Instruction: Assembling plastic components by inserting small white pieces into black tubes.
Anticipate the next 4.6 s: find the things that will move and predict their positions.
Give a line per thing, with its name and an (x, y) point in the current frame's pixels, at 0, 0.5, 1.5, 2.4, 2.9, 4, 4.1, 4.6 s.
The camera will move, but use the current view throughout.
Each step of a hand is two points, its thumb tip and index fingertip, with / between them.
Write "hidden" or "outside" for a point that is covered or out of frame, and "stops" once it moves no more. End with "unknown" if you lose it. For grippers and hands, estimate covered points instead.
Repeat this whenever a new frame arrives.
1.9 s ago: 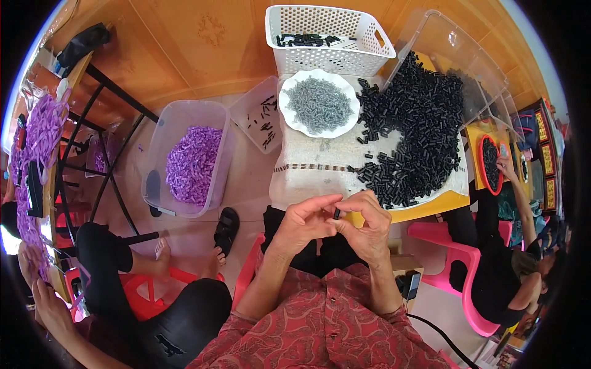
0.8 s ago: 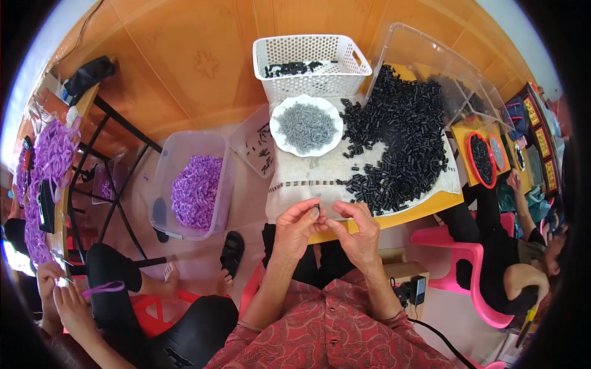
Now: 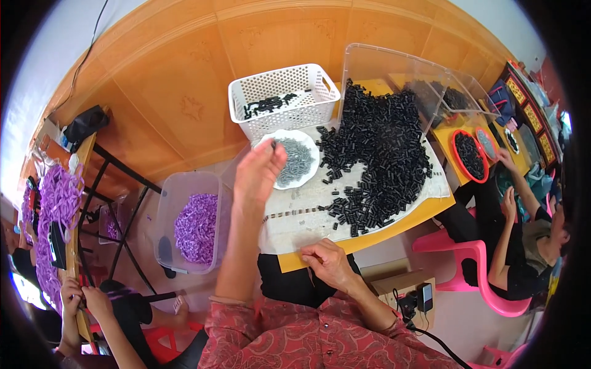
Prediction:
small black plastic piece: hidden hidden hidden (346, 178) (342, 212) hidden hidden (309, 234)
left hand: (267, 149)/(273, 141) (256, 139)/(262, 135) unknown
right hand: (306, 257)/(305, 252) (331, 229)/(331, 225) (361, 182)/(356, 174) (349, 185)/(350, 179) (343, 217)/(346, 212) (315, 234)/(315, 230) (308, 222)/(306, 219) (300, 208)/(295, 205)

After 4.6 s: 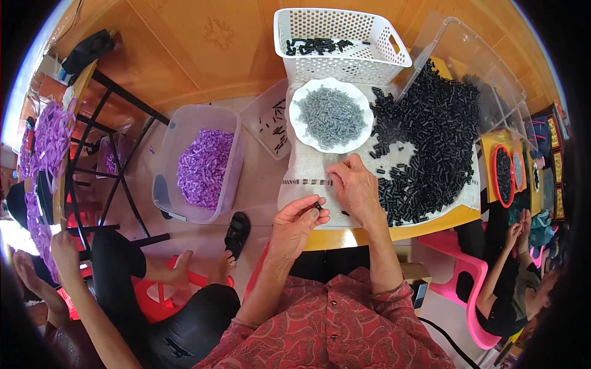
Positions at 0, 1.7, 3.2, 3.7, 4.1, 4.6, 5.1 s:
black plastic tube: (318, 206) (313, 206) (329, 215) (329, 216) (330, 219) (332, 221) (333, 224)
small black plastic piece: (345, 213) (345, 213) (333, 221) (334, 222) (333, 224) hidden hidden
left hand: (313, 213)/(314, 196) (308, 212)/(313, 198) (321, 217)/(326, 206) (321, 218)/(326, 207) (322, 220)/(328, 208) (324, 222)/(329, 209) (326, 223)/(330, 203)
right hand: (337, 176)/(333, 171) (368, 208)/(370, 208) (335, 226)/(338, 222) (335, 229)/(339, 222) (334, 228)/(340, 223) (332, 229)/(341, 223) (329, 235)/(335, 215)

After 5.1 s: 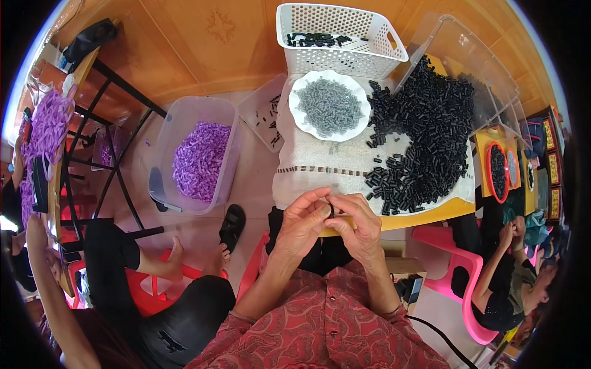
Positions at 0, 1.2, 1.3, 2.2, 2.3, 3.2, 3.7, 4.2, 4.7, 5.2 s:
black plastic tube: (331, 210) (328, 201) (320, 194) hidden hidden hidden hidden hidden hidden hidden
left hand: (324, 209)/(328, 189) (326, 206)/(326, 186) (319, 197)/(321, 180) (316, 117)/(315, 117) (318, 145)/(314, 142) (321, 145)/(320, 136) (316, 156)/(324, 144) (316, 162)/(327, 145) (314, 175)/(323, 160) (321, 184)/(330, 172)
right hand: (327, 221)/(333, 201) (332, 215)/(334, 197) (334, 213)/(339, 194) (342, 205)/(341, 198) (345, 199)/(345, 192) (354, 163)/(350, 141) (348, 167)/(343, 146) (343, 168)/(342, 149) (347, 175)/(344, 164) (346, 189)/(342, 178)

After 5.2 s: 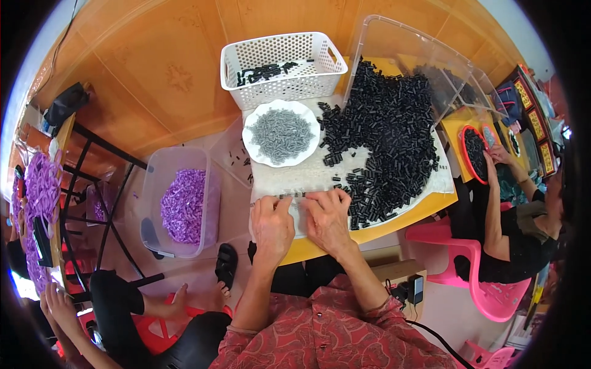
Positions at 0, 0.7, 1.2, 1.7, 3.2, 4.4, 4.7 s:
black plastic tube: hidden hidden hidden (302, 229) (287, 224) (295, 223) (300, 227)
left hand: (287, 213)/(293, 200) (285, 223)/(290, 212) (292, 228)/(294, 218) (299, 231)/(302, 221) (288, 231)/(285, 215) (288, 227)/(289, 217) (298, 231)/(298, 225)
right hand: (312, 213)/(304, 204) (358, 179)/(357, 175) (344, 179)/(345, 177) (306, 231)/(308, 233) (301, 201)/(301, 197) (303, 225)/(305, 222) (306, 222)/(308, 221)

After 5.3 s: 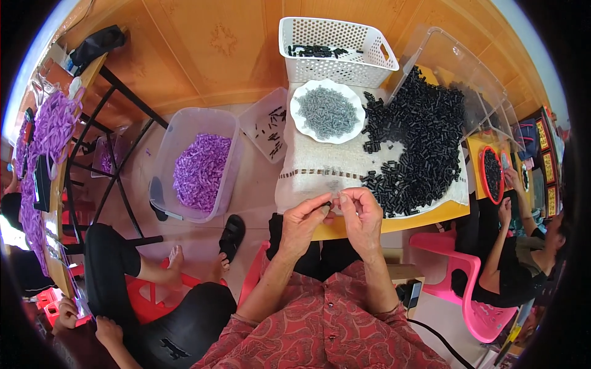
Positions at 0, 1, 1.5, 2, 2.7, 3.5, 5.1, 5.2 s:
small black plastic piece: hidden hidden hidden hidden hidden (348, 197) (331, 213) (331, 213)
left hand: (325, 209)/(329, 195) (315, 206)/(319, 191) (316, 206)/(320, 192) (314, 203)/(320, 193) (312, 207)/(317, 195) (316, 207)/(320, 194) (320, 209)/(324, 197) (320, 209)/(324, 197)
right hand: (344, 198)/(342, 197) (334, 214)/(336, 210) (331, 210)/(334, 206) (327, 205)/(334, 203) (397, 158)/(401, 153) (350, 201)/(348, 191) (336, 216)/(336, 210) (335, 215)/(336, 210)

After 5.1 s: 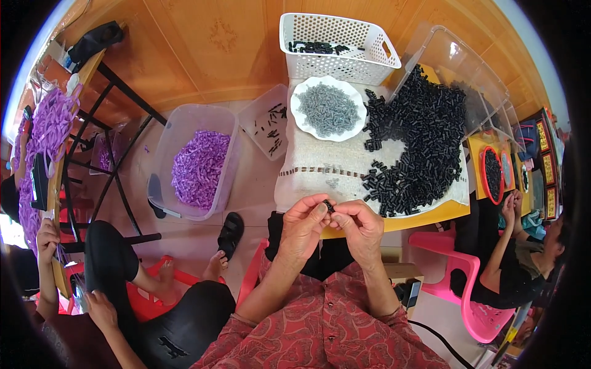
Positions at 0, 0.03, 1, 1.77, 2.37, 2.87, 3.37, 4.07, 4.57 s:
black plastic tube: (328, 205) (328, 205) (330, 210) (336, 219) (337, 212) (336, 212) (334, 209) hidden hidden
left hand: (321, 208)/(325, 195) (321, 208)/(325, 196) (322, 210)/(328, 199) (329, 219)/(334, 203) (335, 227)/(331, 193) (338, 227)/(331, 197) (329, 214)/(329, 190) (324, 77)/(331, 83) (315, 114)/(313, 112)
right hand: (336, 214)/(337, 209) (336, 214)/(337, 209) (332, 219)/(341, 206) (329, 230)/(342, 208) (335, 221)/(341, 201) (335, 218)/(340, 202) (334, 217)/(337, 202) (350, 207)/(349, 201) (352, 202)/(351, 196)

